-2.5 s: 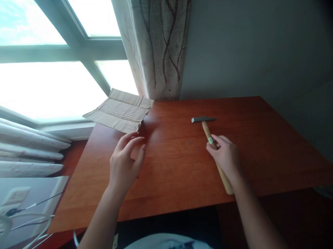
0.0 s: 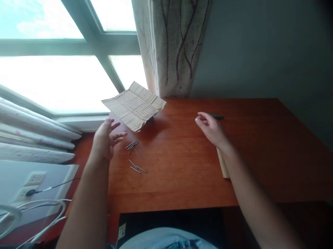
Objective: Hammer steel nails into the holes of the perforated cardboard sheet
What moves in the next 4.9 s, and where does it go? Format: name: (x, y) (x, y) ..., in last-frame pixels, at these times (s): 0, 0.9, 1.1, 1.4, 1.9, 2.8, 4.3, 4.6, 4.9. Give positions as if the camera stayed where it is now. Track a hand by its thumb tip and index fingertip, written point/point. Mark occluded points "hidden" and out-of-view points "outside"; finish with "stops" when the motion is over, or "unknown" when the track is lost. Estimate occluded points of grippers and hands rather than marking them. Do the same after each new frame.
perforated cardboard sheet: (135, 106) (157, 115) (176, 127) (191, 142) (202, 136) (192, 159) (193, 160) (191, 157) (191, 157)
left hand: (111, 119)/(116, 120) (147, 123)/(147, 117) (164, 133)/(163, 128) (175, 148)/(175, 140) (160, 135)/(163, 133) (155, 137)/(161, 133) (181, 143)/(187, 132) (135, 148)/(135, 141) (128, 166)/(130, 161)
right hand: (196, 120)/(196, 115) (188, 107)/(179, 113) (205, 113)/(193, 118) (218, 124)/(207, 126) (219, 126)/(214, 125) (215, 146)/(209, 142) (191, 129)/(186, 127) (211, 119)/(205, 118) (224, 114)/(219, 113)

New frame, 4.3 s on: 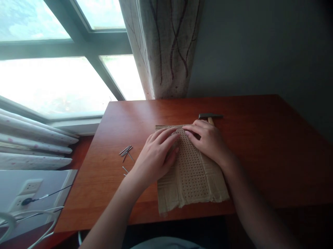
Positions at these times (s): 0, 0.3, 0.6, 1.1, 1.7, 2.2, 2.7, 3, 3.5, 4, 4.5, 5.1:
smaller bunch of steel nails: (125, 171) (125, 171) (125, 171) (132, 179) (134, 179) (137, 178) (136, 165) stops
left hand: (176, 149)/(183, 136) (127, 156)/(127, 148) (122, 174)/(124, 168) (121, 178)/(128, 172) (123, 181)/(129, 177) (134, 179)/(138, 174) (136, 167)/(136, 167) (131, 159)/(128, 161) (130, 161)/(127, 163) (127, 156)/(124, 159) (128, 157)/(126, 159) (128, 157)/(127, 158)
right hand: (187, 132)/(182, 130) (208, 121)/(202, 120) (222, 115)/(217, 114) (222, 115)/(217, 114) (219, 116)/(215, 115) (218, 117)/(213, 116) stops

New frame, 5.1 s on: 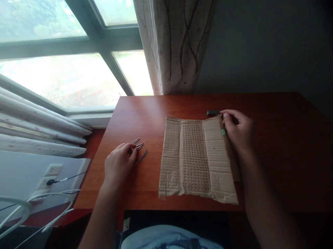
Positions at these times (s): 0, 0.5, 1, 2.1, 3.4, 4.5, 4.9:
left hand: (137, 148)/(135, 149) (142, 156)/(141, 157) (138, 148)/(137, 148) (137, 145)/(134, 142) (144, 139)/(141, 136) (138, 138)/(137, 129) (137, 136)/(136, 129)

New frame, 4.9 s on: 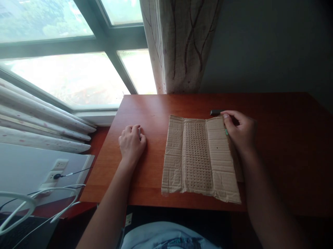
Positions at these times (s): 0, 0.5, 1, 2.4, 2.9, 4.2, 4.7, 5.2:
perforated cardboard sheet: (198, 156) (198, 156) (198, 156) (198, 156) (198, 156) (198, 156) (198, 156) (200, 163)
larger bunch of steel nails: (140, 136) (139, 143) (141, 142) (147, 135) (148, 133) (149, 130) hidden hidden
single steel nail: hidden hidden hidden hidden hidden hidden (158, 129) (164, 120)
left hand: (141, 134)/(140, 127) (140, 146)/(138, 143) (144, 143)/(143, 143) (150, 133)/(151, 133) (147, 136)/(147, 134) (151, 138)/(150, 141) (160, 133)/(157, 134) (167, 123)/(165, 126)
right hand: (226, 116)/(221, 115) (226, 116)/(220, 115) (225, 116)/(221, 114) (225, 116)/(220, 115) (223, 125)/(229, 129) (222, 128)/(226, 128) (231, 110)/(221, 116) (215, 123)/(212, 121)

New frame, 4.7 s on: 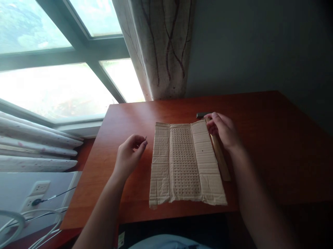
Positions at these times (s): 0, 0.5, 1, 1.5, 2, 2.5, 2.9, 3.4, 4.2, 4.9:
perforated cardboard sheet: (184, 162) (187, 170) (188, 171) (187, 167) stops
single steel nail: (145, 138) (149, 128) (151, 131) (151, 131) (150, 131) (147, 129) (148, 130) (150, 131) (151, 132) (134, 127)
left hand: (147, 142)/(144, 143) (153, 131)/(151, 135) (155, 133)/(153, 137) (155, 134)/(154, 138) (155, 135)/(153, 138) (151, 132)/(150, 136) (152, 133)/(150, 136) (154, 134)/(152, 137) (155, 135)/(152, 139) (139, 130)/(138, 132)
right hand: (212, 114)/(205, 119) (199, 127)/(197, 125) (197, 130)/(195, 129) (197, 127)/(196, 127) (197, 126)/(195, 127) (196, 126)/(194, 125) (197, 125)/(195, 126) (197, 125)/(196, 130) (197, 123)/(197, 130) (197, 126)/(194, 126)

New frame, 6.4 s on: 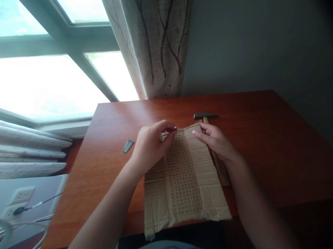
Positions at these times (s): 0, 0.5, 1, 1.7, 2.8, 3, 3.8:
wooden-handled hammer: (215, 154) (215, 154) (215, 154) (215, 154) (214, 142) (214, 136) (215, 129)
single steel nail: (175, 129) (180, 128) stops
right hand: (191, 132)/(190, 133) (191, 132)/(188, 132) (191, 132)/(189, 132) (190, 132)/(189, 133) (206, 133)/(210, 133) (202, 126)/(208, 127) (218, 140)/(209, 128)

